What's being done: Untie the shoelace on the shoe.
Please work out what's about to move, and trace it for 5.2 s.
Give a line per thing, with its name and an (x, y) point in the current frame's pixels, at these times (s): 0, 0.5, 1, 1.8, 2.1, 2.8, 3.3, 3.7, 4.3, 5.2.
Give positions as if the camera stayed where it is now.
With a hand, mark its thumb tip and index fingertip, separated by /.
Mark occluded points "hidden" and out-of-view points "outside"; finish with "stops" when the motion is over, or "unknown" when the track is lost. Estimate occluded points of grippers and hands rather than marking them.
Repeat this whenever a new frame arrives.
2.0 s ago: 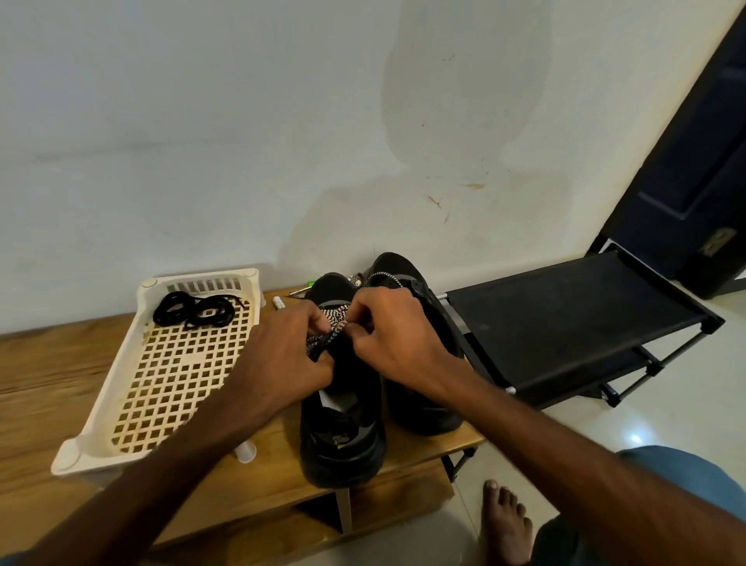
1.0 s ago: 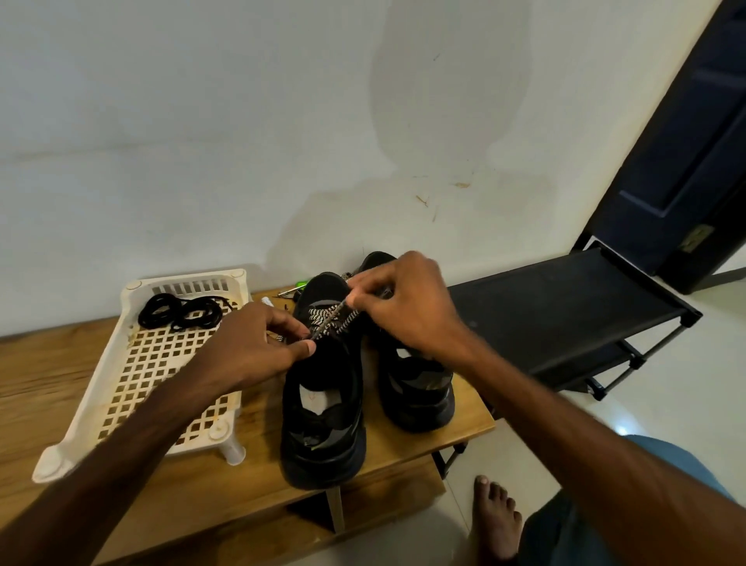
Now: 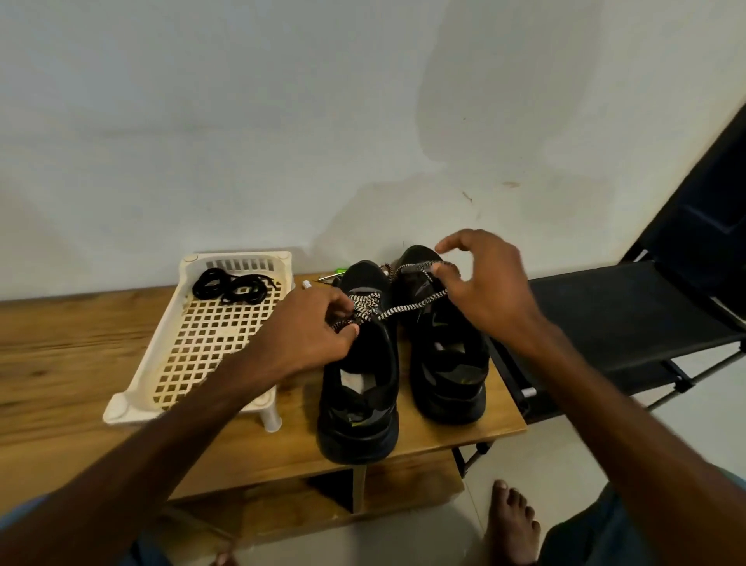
black-and-white striped shoelace: (379, 308) (375, 305) (366, 306) (354, 308) (364, 303) (353, 307) (377, 303) (365, 310) (366, 314) (355, 305)
left hand: (358, 327)/(355, 305) (376, 309)/(373, 295) (340, 300)/(350, 292) (325, 270)/(321, 267) (374, 307)/(369, 281) (321, 267)/(315, 266) (376, 333)/(376, 320) (348, 284)/(347, 289) (366, 331)/(365, 314) (351, 320)/(357, 320)
right hand: (434, 264)/(437, 250) (379, 334)/(383, 306) (383, 333)/(394, 295) (384, 333)/(394, 299) (382, 331)/(396, 297) (384, 334)/(397, 300) (377, 330)/(401, 292) (389, 336)/(404, 297) (365, 326)/(369, 299) (363, 325)/(361, 309)

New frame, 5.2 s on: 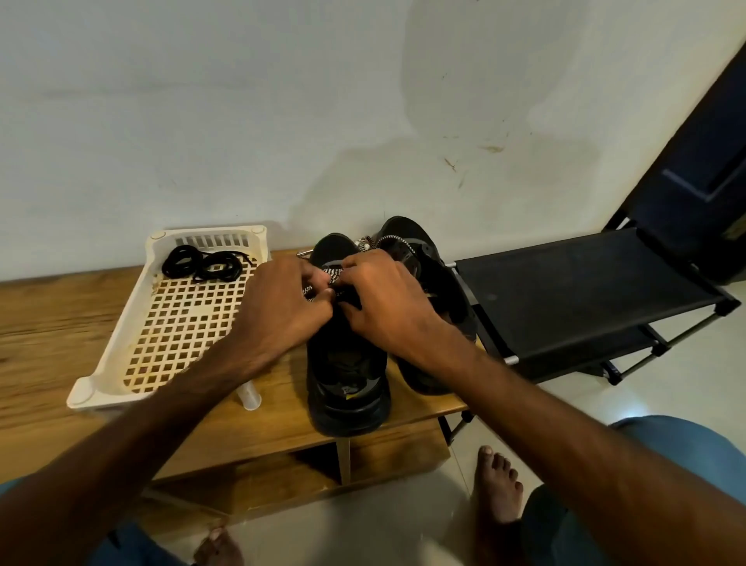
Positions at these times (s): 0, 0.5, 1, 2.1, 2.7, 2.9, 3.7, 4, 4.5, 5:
black-and-white striped shoelace: (332, 278) (352, 275) (331, 277) (349, 271) (336, 276) (342, 275) (344, 275) (354, 272) (328, 278) (354, 271)
left hand: (329, 293)/(334, 293) (323, 290)/(326, 292) (321, 292)/(329, 296) (345, 279)/(344, 271) (310, 263)/(326, 263) (352, 288)/(349, 263) (337, 267)/(330, 244) (353, 283)/(354, 276) (309, 246)/(298, 232) (351, 297)/(349, 282)
right hand: (341, 298)/(339, 282) (398, 239)/(398, 237) (344, 282)/(340, 279) (354, 311)/(352, 279) (360, 296)/(364, 272) (358, 294)/(365, 269) (360, 297)/(372, 255) stops

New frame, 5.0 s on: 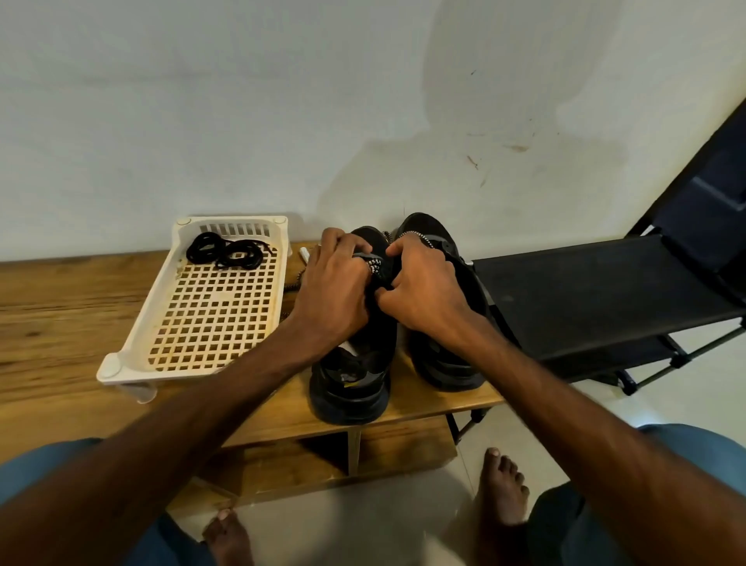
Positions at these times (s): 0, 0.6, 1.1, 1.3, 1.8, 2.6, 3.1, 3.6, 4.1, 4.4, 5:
black-and-white striped shoelace: (373, 265) (339, 276) (354, 265) (365, 266) (351, 266) (350, 264) (387, 256) (347, 262) (356, 267) stops
left hand: (369, 290)/(368, 276) (305, 239)/(297, 220) (355, 275)/(349, 271) (349, 275)/(347, 277) (347, 278)/(350, 271) (346, 280)/(349, 282) (347, 278)/(353, 281) (343, 278)/(348, 279) (360, 278)/(362, 269) (356, 274)/(355, 271) (341, 280)/(338, 277)
right hand: (376, 294)/(389, 252) (376, 291)/(374, 259) (372, 270)/(368, 272) (400, 259)/(388, 265) (363, 271)/(361, 265) (366, 277)/(360, 269) (431, 207)/(432, 218) (362, 274)/(363, 269) (366, 281)/(365, 285) (364, 287)/(366, 289) (378, 243)/(388, 217)

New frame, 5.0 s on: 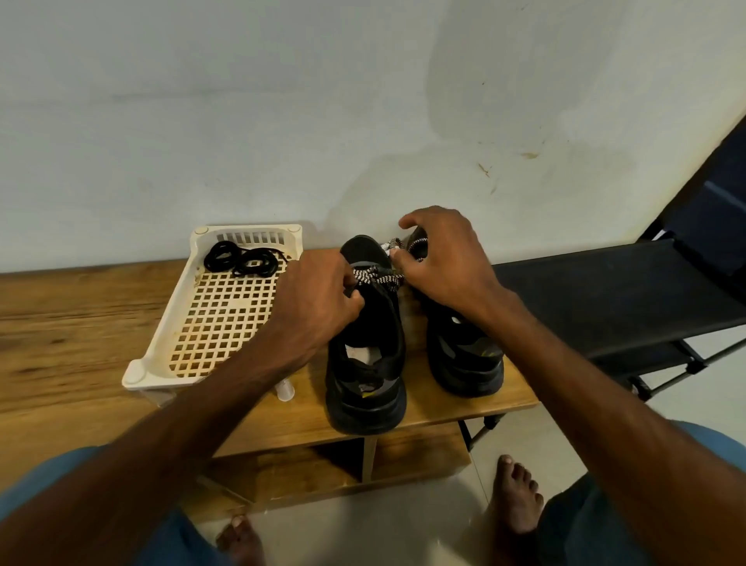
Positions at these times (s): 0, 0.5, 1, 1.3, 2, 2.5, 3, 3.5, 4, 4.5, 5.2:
black-and-white striped shoelace: (375, 277) (380, 273) (383, 276) (380, 271) (389, 272) (389, 276) (350, 283) (385, 274) (354, 279) (363, 272) (353, 272)
left hand: (357, 287)/(353, 284) (369, 269)/(363, 265) (378, 293)/(383, 264) (375, 265)/(377, 262) (384, 276)/(384, 271) (390, 291)/(393, 268) (334, 238)/(333, 241) (378, 294)/(381, 288) (340, 223)/(334, 219) (359, 311)/(357, 305) (342, 284)/(351, 284)
right hand: (393, 250)/(402, 224) (388, 292)/(387, 285) (393, 294)/(395, 272) (391, 297)/(396, 266) (394, 300)/(403, 256) (394, 297)/(405, 255) (395, 301)/(405, 258) (390, 302)/(401, 259) (393, 300)/(392, 267) (378, 273)/(375, 274) (364, 277)/(361, 272)

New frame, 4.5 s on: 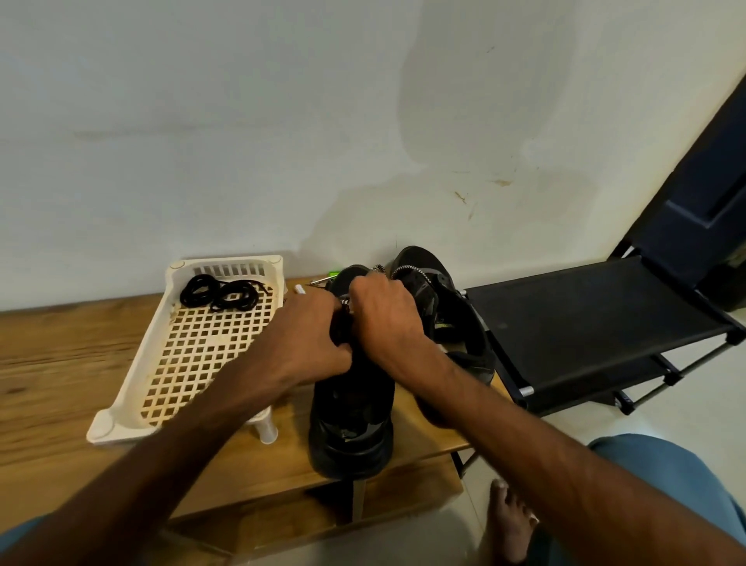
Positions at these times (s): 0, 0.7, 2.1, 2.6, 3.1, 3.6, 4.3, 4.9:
black-and-white striped shoelace: (346, 303) (336, 304) (363, 304) (339, 308) (367, 309) (357, 309) (332, 312) (375, 308)
left hand: (343, 345)/(341, 339) (325, 317)/(335, 316) (331, 315)/(328, 316) (319, 320)/(323, 315) (353, 307)/(353, 300) (324, 286)/(339, 276) (320, 284)/(315, 279) (367, 315)/(367, 303)
right hand: (361, 304)/(359, 305) (347, 309)/(344, 303) (394, 278)/(399, 271) (368, 322)/(375, 320) (369, 329)/(370, 298) (378, 330)/(381, 294) (377, 334)/(382, 297) (375, 328)/(382, 284)

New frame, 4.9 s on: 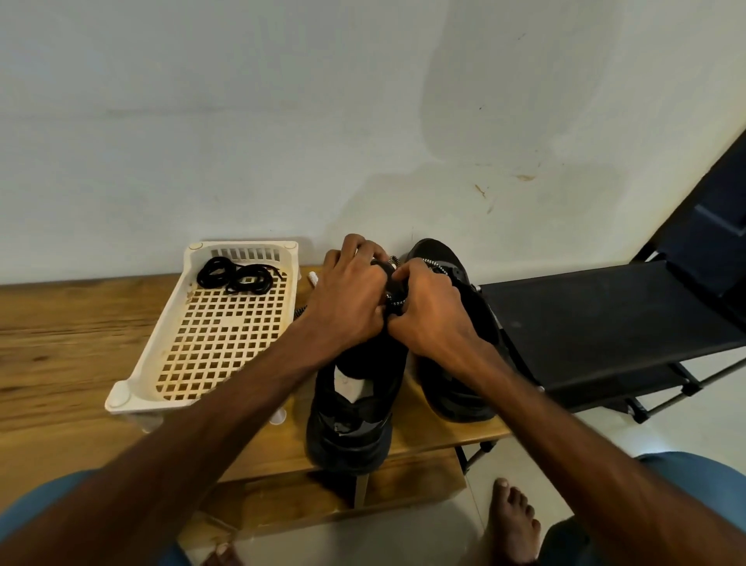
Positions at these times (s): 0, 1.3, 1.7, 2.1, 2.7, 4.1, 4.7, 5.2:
black sneaker: (359, 368) (369, 366) (370, 364) (371, 365) (370, 364) (372, 368) (380, 363) (367, 368)
black-and-white striped shoelace: (388, 298) (391, 297) (350, 297) (313, 300) (356, 301) (376, 300) (398, 284) (358, 292)
left hand: (380, 304)/(380, 293) (380, 296)/(373, 293) (296, 259)/(281, 236) (392, 299)/(391, 283) (369, 256)/(366, 264) (366, 299)/(355, 309) (363, 296)/(355, 301) (344, 303)/(341, 306)
right hand: (387, 318)/(397, 275) (398, 315)/(410, 275) (403, 314)/(414, 271) (397, 315)/(414, 271) (401, 318)/(414, 276) (376, 302)/(374, 287) (430, 266)/(428, 265) (367, 301)/(361, 300)

